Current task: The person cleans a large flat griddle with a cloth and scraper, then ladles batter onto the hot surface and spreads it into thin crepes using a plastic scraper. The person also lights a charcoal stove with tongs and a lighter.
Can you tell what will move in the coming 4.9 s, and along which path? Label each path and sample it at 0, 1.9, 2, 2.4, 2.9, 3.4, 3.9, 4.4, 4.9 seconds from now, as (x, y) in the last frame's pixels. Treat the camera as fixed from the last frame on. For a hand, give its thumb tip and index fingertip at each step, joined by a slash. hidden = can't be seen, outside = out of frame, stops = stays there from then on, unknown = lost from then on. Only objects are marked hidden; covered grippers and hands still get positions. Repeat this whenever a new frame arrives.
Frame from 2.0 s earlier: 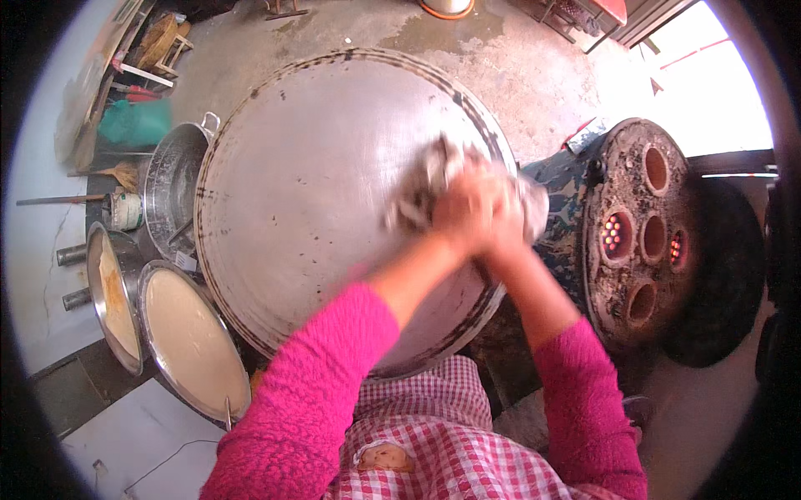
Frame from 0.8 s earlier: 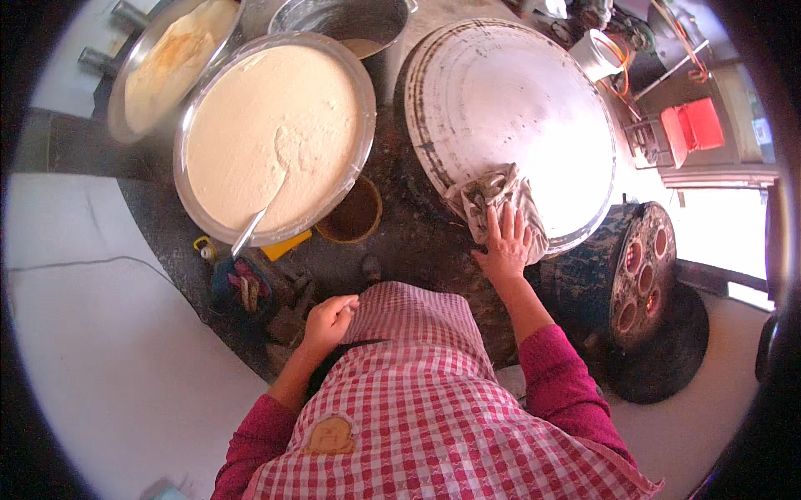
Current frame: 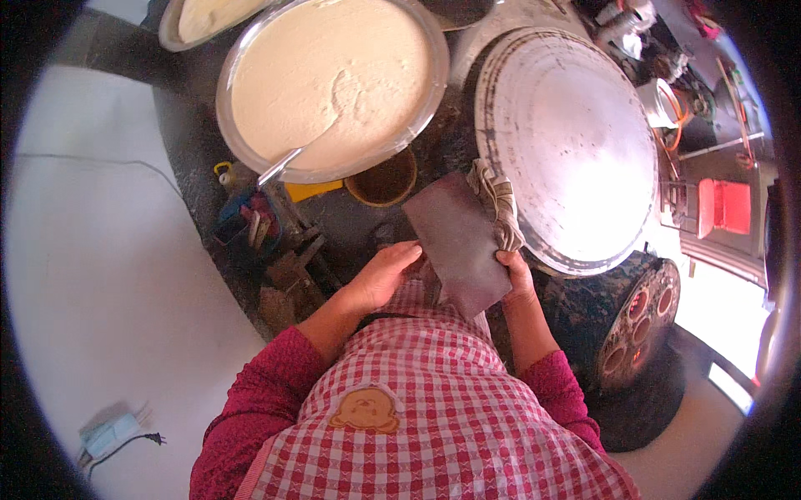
grey-white cleaning cloth: (498, 206) (603, 223) (596, 214) (510, 152) (628, 103) (640, 216) (551, 122) (404, 238) (263, 249)
brown sandpaper sheet: (457, 244) (264, 244) (266, 245) (268, 244) (268, 244) (268, 244) (268, 244) (268, 244) hidden
left hand: (416, 246)/(430, 248) (302, 251)/(309, 253) (302, 250)/(307, 252) (305, 270)/(307, 267) (326, 268)/(328, 270) (335, 278)/(335, 272) (349, 300)/(348, 292) (314, 315)/(317, 312) (303, 304)/(307, 300)
right hand: (501, 257)/(491, 232) (601, 236)/(611, 217) (600, 226)/(612, 210) (492, 177)/(509, 144) (611, 96)/(625, 94) (649, 224)/(654, 212) (544, 150)/(558, 126) (413, 244)/(410, 225) (307, 200)/(320, 212)

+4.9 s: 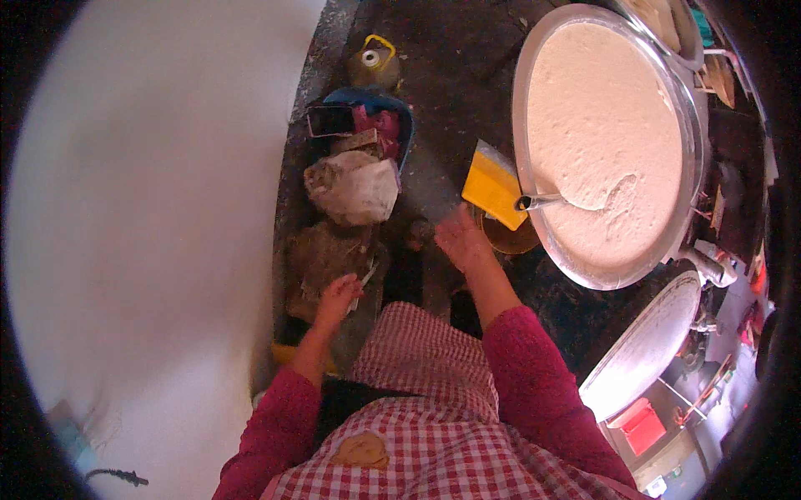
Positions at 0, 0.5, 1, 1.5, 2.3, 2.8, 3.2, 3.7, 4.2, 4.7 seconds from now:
yellow plastic scraper: (496, 186) (478, 245) (557, 417) (427, 463) (348, 447) (419, 467) (406, 478) (416, 498) (372, 490) (329, 480)
large thin crepe: hidden hidden (374, 482) (374, 482) (374, 482) (372, 485) (373, 492) outside outside outside
left hand: (352, 285)/(355, 277) (364, 278)/(365, 269) (525, 303)/(522, 292) (523, 407)/(518, 403) (459, 464)/(456, 458) (431, 481)/(419, 490) (410, 490)/(409, 490) outside outside outside
right hand: (464, 203)/(449, 211) (476, 257)/(469, 251) (526, 419)/(527, 403) (412, 448)/(414, 443) (338, 437)/(328, 425) (413, 457)/(402, 450) (400, 466)/(392, 464) (407, 487)/(409, 491) (366, 479)/(361, 477) (317, 456)/(312, 462)

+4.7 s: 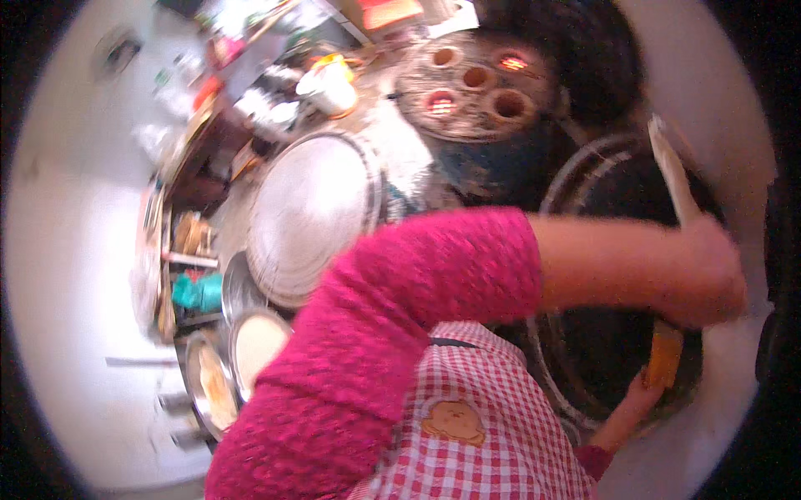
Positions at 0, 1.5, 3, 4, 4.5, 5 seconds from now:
yellow plastic scraper: (665, 354) (318, 331) (269, 385) (351, 361) (359, 366) (337, 425)
large thin crepe: (673, 175) (206, 389) (221, 391) stops
left hand: (701, 307)/(701, 301) (135, 378)/(134, 373) (219, 420)/(219, 419) (393, 451)/(390, 450) (382, 442)/(380, 439) (334, 430)/(334, 414)
right hand: (646, 371)/(663, 367) (320, 335)/(327, 326) (269, 395)/(269, 385) (344, 364)/(351, 354) (354, 370)/(361, 358) (348, 428)/(344, 420)

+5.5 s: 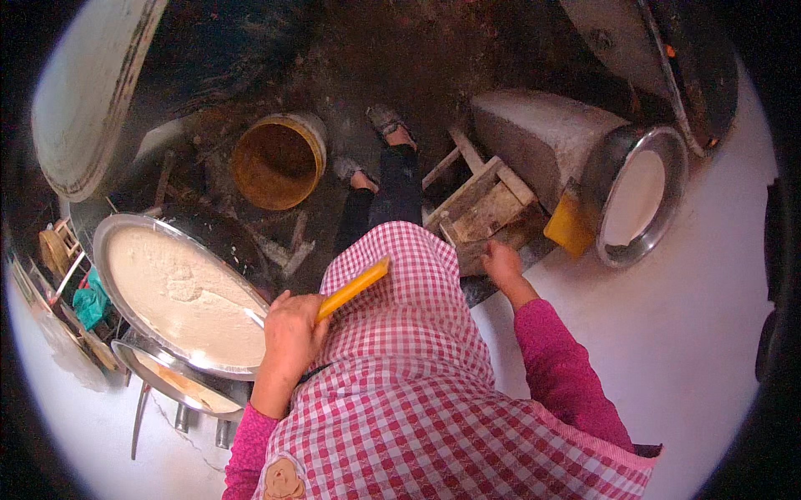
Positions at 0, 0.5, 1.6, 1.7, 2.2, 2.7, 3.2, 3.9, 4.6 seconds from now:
yellow plastic scraper: (353, 289) (356, 281) outside outside outside outside hidden hidden hidden
dark square wiping pad: (491, 231) (490, 266) (650, 11) (660, 40) hidden (698, 25) (701, 79) (708, 59) hidden
left hand: (323, 319)/(322, 301) (326, 311)/(322, 298) (383, 11)/(353, 2) outside unknown
right hand: (482, 260)/(488, 251) (503, 265)/(504, 256) outside (650, 19)/(680, 25) unknown

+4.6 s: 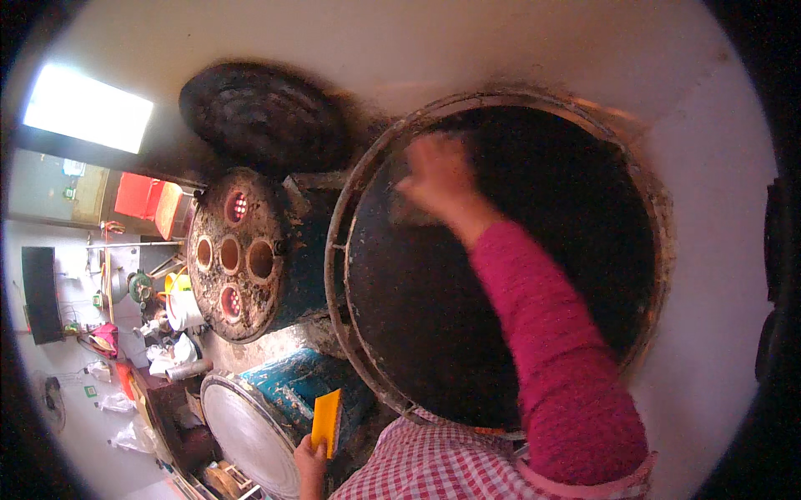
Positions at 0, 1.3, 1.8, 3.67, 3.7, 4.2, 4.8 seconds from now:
yellow plastic scraper: (327, 422) (339, 421) (352, 292) (450, 317) (492, 323) (611, 197) (316, 399)
dark square wiping pad: (429, 181) (368, 234) (491, 298) (574, 352) (550, 365) (534, 380) (458, 155)
left hand: (323, 441)/(319, 437) (334, 442)/(330, 437) (347, 331)/(337, 314) (410, 360)/(416, 342) (435, 355)/(447, 335) (575, 201)/(571, 201) (319, 421)/(313, 415)
right hand: (409, 178)/(420, 155) (354, 242)/(351, 204) (464, 307)/(469, 264) (559, 350)/(586, 320) (528, 373)/(555, 339) (514, 382)/(541, 356) (436, 154)/(445, 122)

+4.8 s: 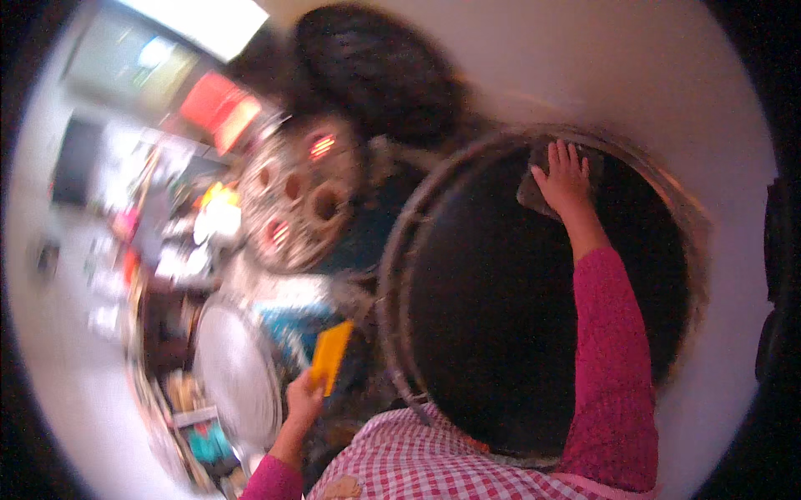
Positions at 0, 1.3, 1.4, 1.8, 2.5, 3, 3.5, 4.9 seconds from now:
yellow plastic scraper: (330, 356) outside outside outside outside (343, 490) hidden outside
dark square wiping pad: (559, 179) (327, 391) (320, 432) outside outside hidden hidden hidden
left hand: (324, 378)/(320, 371) outside outside outside outside outside outside outside
right hand: (537, 170)/(554, 144) (350, 362)/(354, 351) (332, 403)/(332, 395) outside (360, 499)/(360, 495) (356, 474)/(356, 470) (369, 484)/(375, 478) (501, 463)/(525, 445)

